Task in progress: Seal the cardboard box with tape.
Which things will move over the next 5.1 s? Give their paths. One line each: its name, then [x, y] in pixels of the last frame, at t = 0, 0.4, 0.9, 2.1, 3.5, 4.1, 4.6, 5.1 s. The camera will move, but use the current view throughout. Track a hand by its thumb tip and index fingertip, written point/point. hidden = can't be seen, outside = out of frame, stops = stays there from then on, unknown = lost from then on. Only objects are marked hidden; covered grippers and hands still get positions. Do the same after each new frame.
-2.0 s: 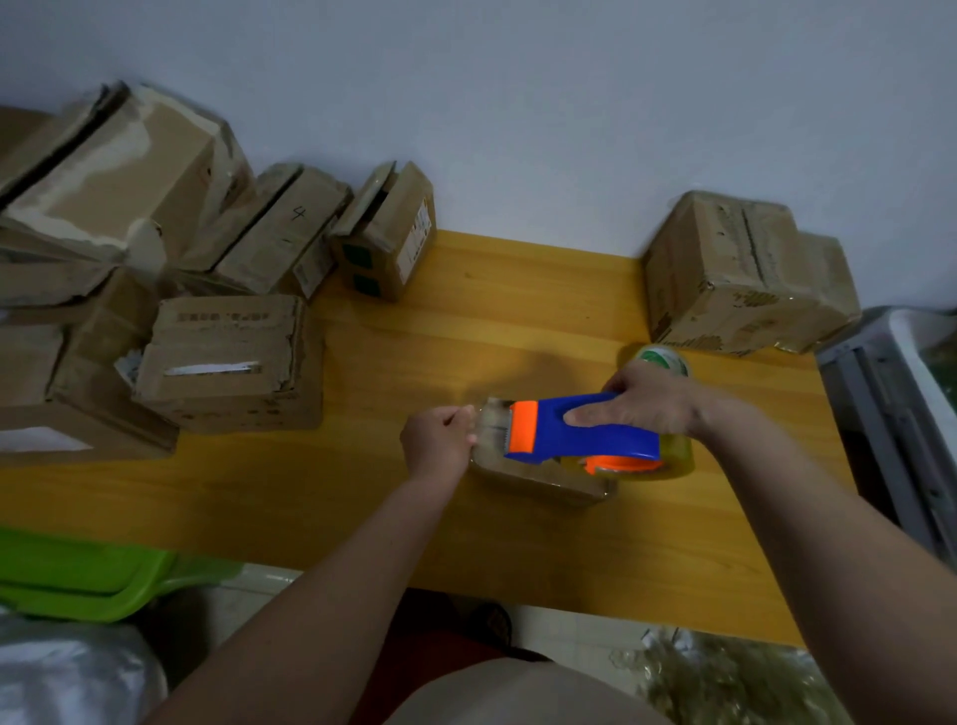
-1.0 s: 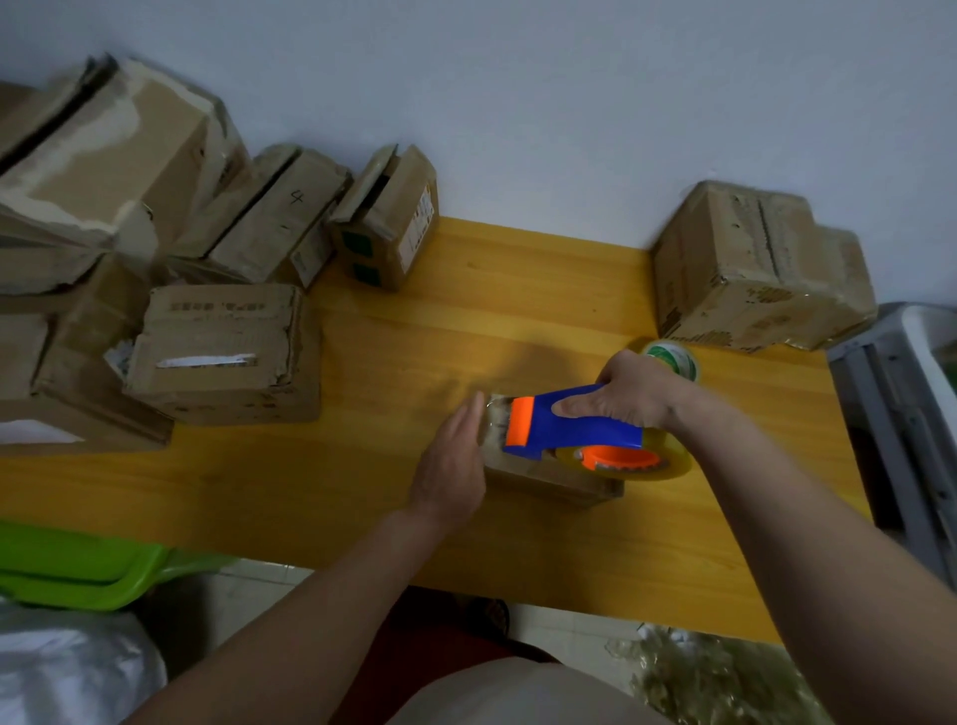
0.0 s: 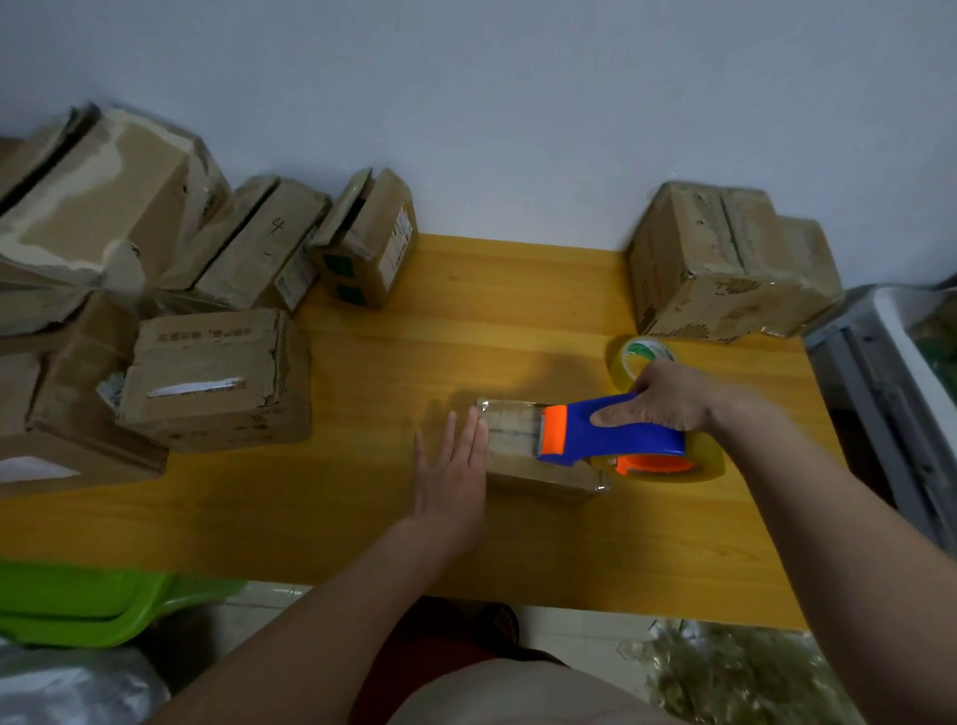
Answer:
blue and orange tape dispenser: [624, 435] [622, 430] [667, 440] [703, 458] [693, 459] [704, 468] [685, 472] [685, 472]
left hand: [479, 499]/[478, 410] [548, 493]/[524, 390] [541, 491]/[522, 389] [604, 495]/[595, 386] [613, 488]/[603, 389] [577, 505]/[571, 378] [532, 490]/[471, 381] [527, 490]/[462, 386]
right hand: [586, 417]/[623, 416] [582, 408]/[622, 407] [632, 424]/[665, 423] [673, 443]/[695, 450] [661, 442]/[700, 425] [693, 460]/[723, 481] [608, 445]/[621, 421] [581, 429]/[584, 428]

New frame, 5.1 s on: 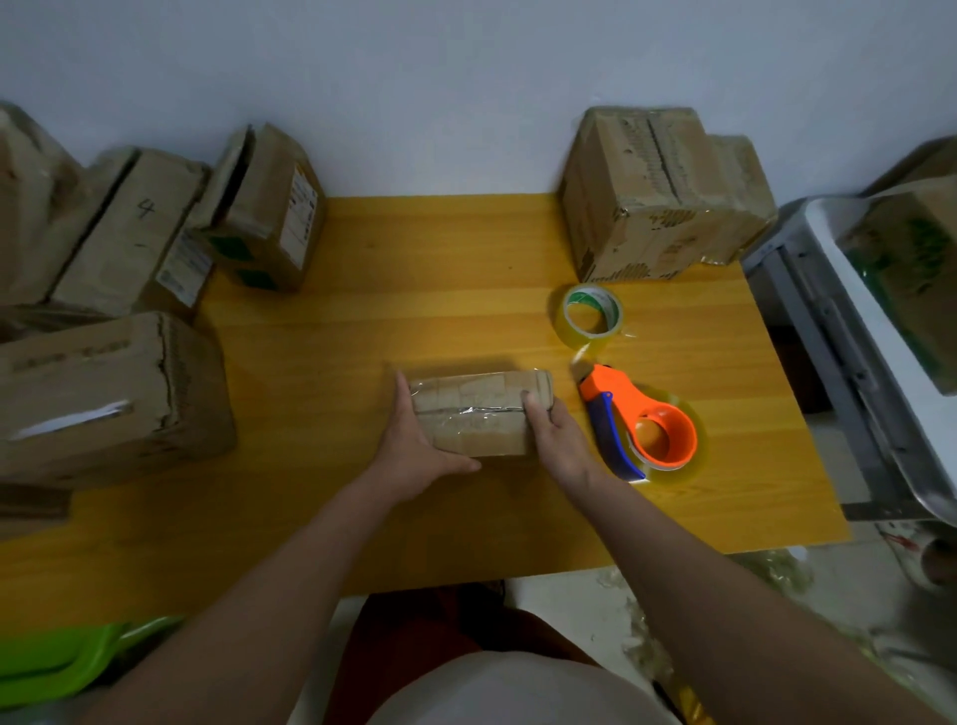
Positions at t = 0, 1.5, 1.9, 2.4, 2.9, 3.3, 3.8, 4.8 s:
small brown cardboard box: [478, 414] [487, 370] [474, 376] [474, 372] [477, 375] [477, 378] stops
blue and orange tape dispenser: [639, 423] [639, 423] [639, 423] [639, 423] [642, 418] [638, 417] [594, 442] [547, 502]
left hand: [478, 470]/[395, 368] [437, 457]/[443, 418] [419, 426]/[427, 386] [475, 450]/[468, 366] [483, 447]/[469, 364] [487, 474]/[498, 387] [520, 383]/[508, 330] [454, 453]/[453, 451]
right hand: [527, 396]/[533, 392] [468, 439]/[469, 400] [483, 439]/[459, 417] [474, 451]/[478, 391] [566, 443]/[585, 393] [607, 446]/[644, 434] [612, 491]/[603, 466] [547, 499]/[589, 511]

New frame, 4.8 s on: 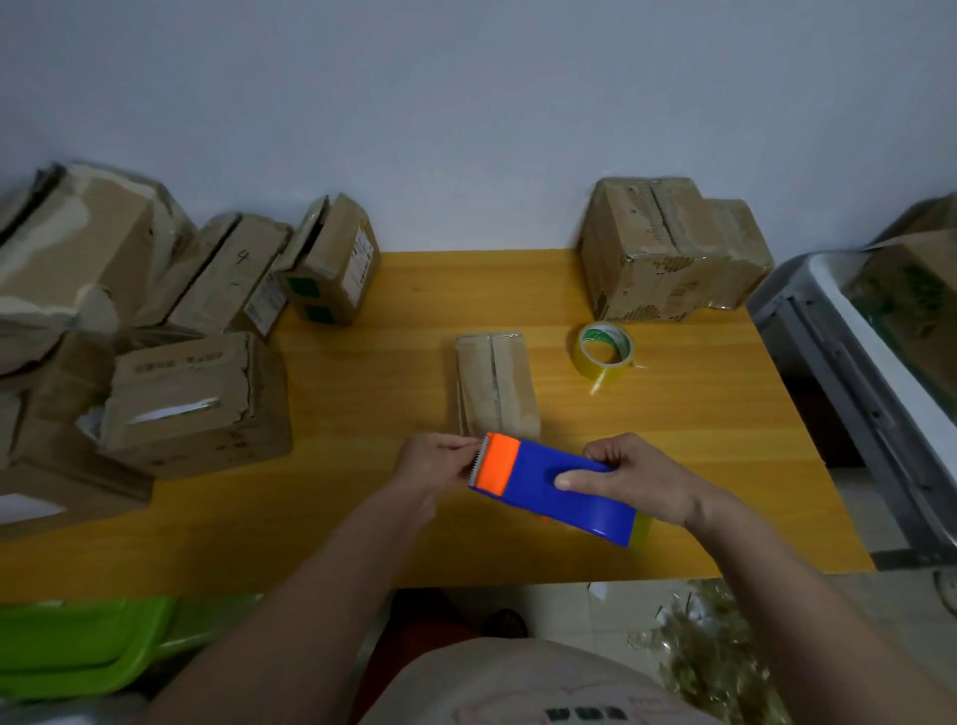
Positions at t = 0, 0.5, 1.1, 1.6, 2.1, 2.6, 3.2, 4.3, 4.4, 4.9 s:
small brown cardboard box: [496, 392] [496, 392] [496, 392] [496, 391] [497, 393] [499, 392] [501, 391] [439, 427] stops
blue and orange tape dispenser: [556, 487] [603, 471] [577, 438] [580, 435] [631, 436] [637, 444] [652, 407] [629, 451] stops
left hand: [477, 451]/[477, 451] [459, 445]/[459, 435] [454, 438]/[449, 427] [455, 460]/[486, 402] [457, 461]/[478, 409] [463, 460]/[480, 409] [458, 476]/[480, 436] [502, 453]/[451, 376] stops
right hand: [554, 479]/[591, 491] [595, 464]/[624, 473] [559, 434]/[588, 431] [558, 426]/[586, 429] [613, 433]/[643, 436] [614, 440]/[640, 443] [625, 403]/[662, 417] [485, 460]/[492, 424] [482, 442]/[485, 407] [532, 353]/[515, 356]

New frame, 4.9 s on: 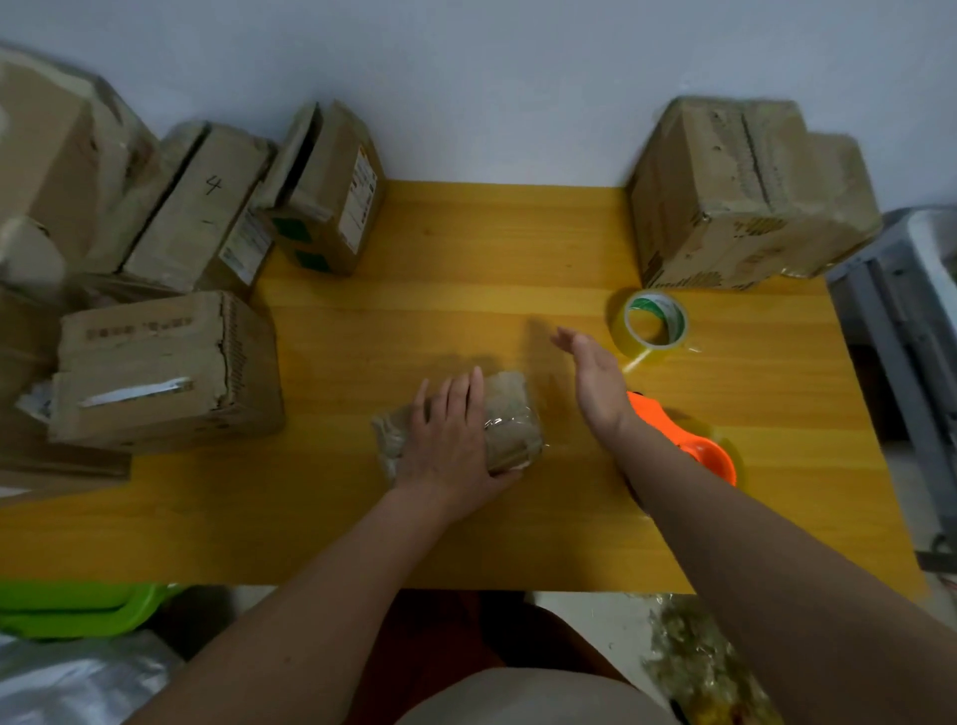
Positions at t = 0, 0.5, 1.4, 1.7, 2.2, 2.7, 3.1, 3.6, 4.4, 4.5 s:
small brown cardboard box: [459, 429] [458, 429] [460, 429] [459, 427] [453, 426] [465, 436] [500, 446] [500, 437] [505, 443] [505, 443]
blue and orange tape dispenser: [677, 445] [677, 445] [677, 445] [677, 445] [677, 445] [677, 445] [677, 445] [679, 455] [633, 435] [630, 443]
left hand: [528, 461]/[470, 359] [528, 459]/[472, 359] [525, 467]/[467, 368] [517, 464]/[463, 371] [523, 449]/[463, 355] [460, 410]/[441, 356] [441, 476]/[474, 384] [550, 485]/[504, 375] [572, 345]/[552, 333] [589, 335]/[602, 363]
right hand: [572, 337]/[550, 335] [521, 357]/[491, 357] [572, 395]/[524, 391] [578, 392]/[523, 390] [533, 420]/[521, 400] [479, 441]/[509, 383] [520, 475]/[557, 417] [614, 427]/[638, 399] [652, 476]/[646, 466] [657, 484]/[645, 472]

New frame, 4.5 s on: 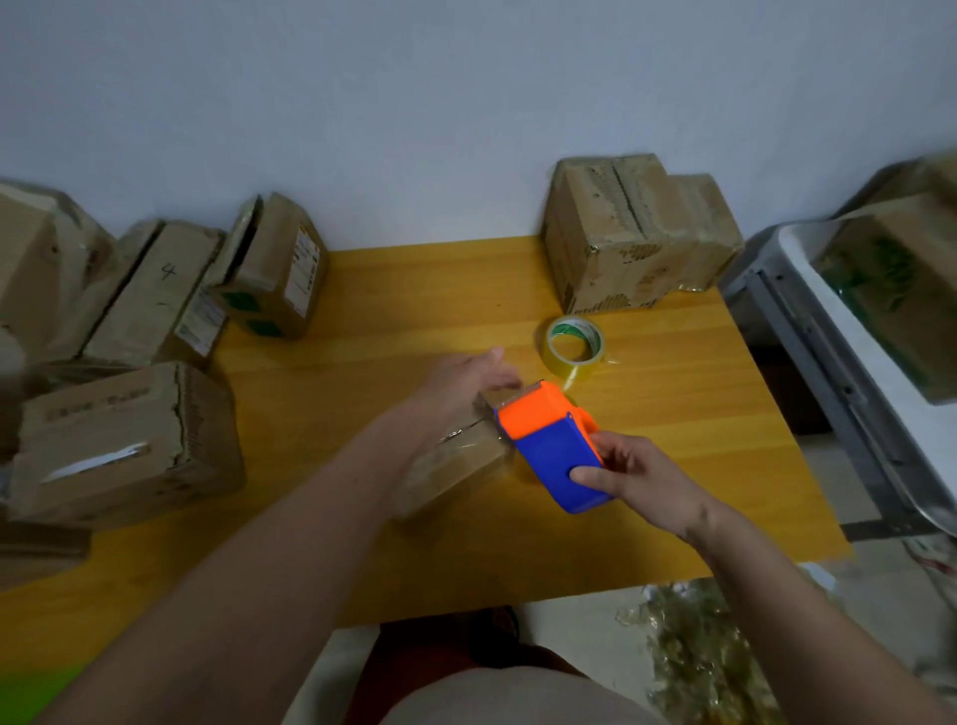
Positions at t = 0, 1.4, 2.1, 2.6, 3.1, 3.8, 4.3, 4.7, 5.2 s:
small brown cardboard box: [447, 463] [447, 463] [435, 447] [443, 449] [424, 449] [426, 449] [424, 452] stops
blue and orange tape dispenser: [555, 445] [560, 485] [561, 486] [604, 532] [616, 486] [602, 454] stops
left hand: [498, 354]/[516, 377] [462, 381]/[471, 374] [474, 426]/[479, 381] [500, 455]/[479, 387] [477, 450]/[424, 382] [482, 456]/[406, 365] [476, 460]/[401, 379] [476, 460]/[404, 382] [480, 466]/[413, 385]
right hand: [574, 474]/[565, 467] [528, 452]/[559, 484] [532, 456]/[552, 489] [575, 502]/[603, 536] [589, 465]/[628, 481] [533, 446]/[536, 439] [498, 422]/[500, 409] [474, 408]/[462, 398] [450, 396]/[441, 386]

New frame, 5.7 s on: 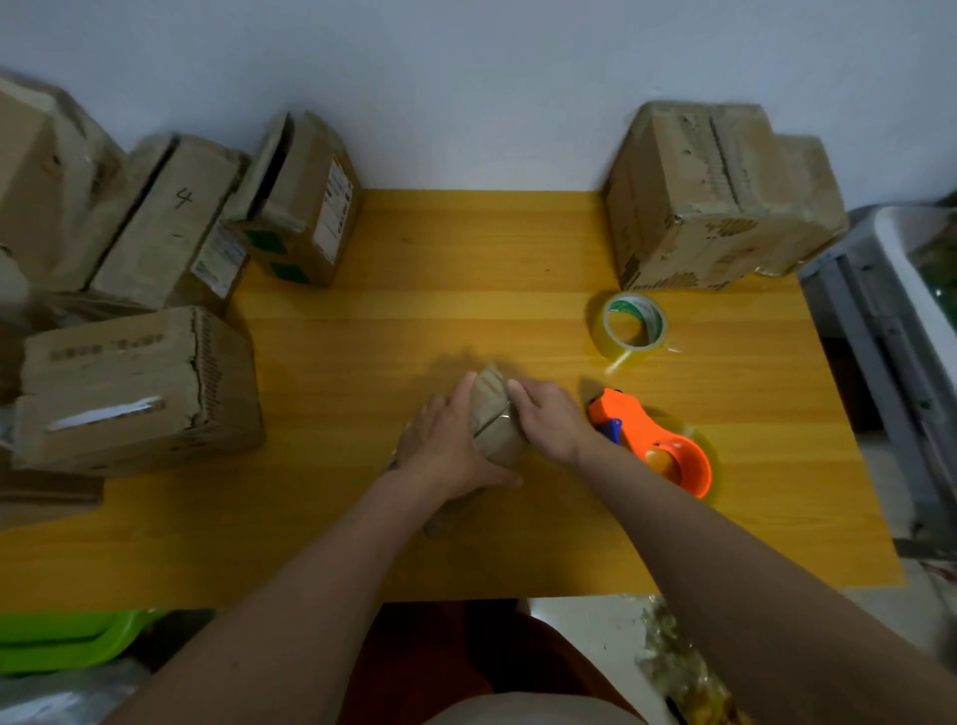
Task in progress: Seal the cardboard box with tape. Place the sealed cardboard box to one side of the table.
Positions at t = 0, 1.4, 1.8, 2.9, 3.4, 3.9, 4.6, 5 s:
small brown cardboard box: [461, 444] [464, 445] [472, 450] [741, 363] [699, 341] [697, 324] [749, 305] [749, 305]
left hand: [524, 479]/[468, 369] [525, 476]/[457, 375] [382, 460]/[378, 453] [804, 296]/[764, 311] [790, 306]/[728, 282] [787, 293]/[735, 264] [508, 345]/[487, 316] [212, 385]/[191, 347]
right hand: [507, 385]/[504, 399] [521, 376]/[496, 391] [526, 406]/[511, 408] outside/[904, 352] [866, 306]/[863, 297] [856, 286]/[857, 280] [635, 339]/[598, 290] [373, 365]/[325, 320]

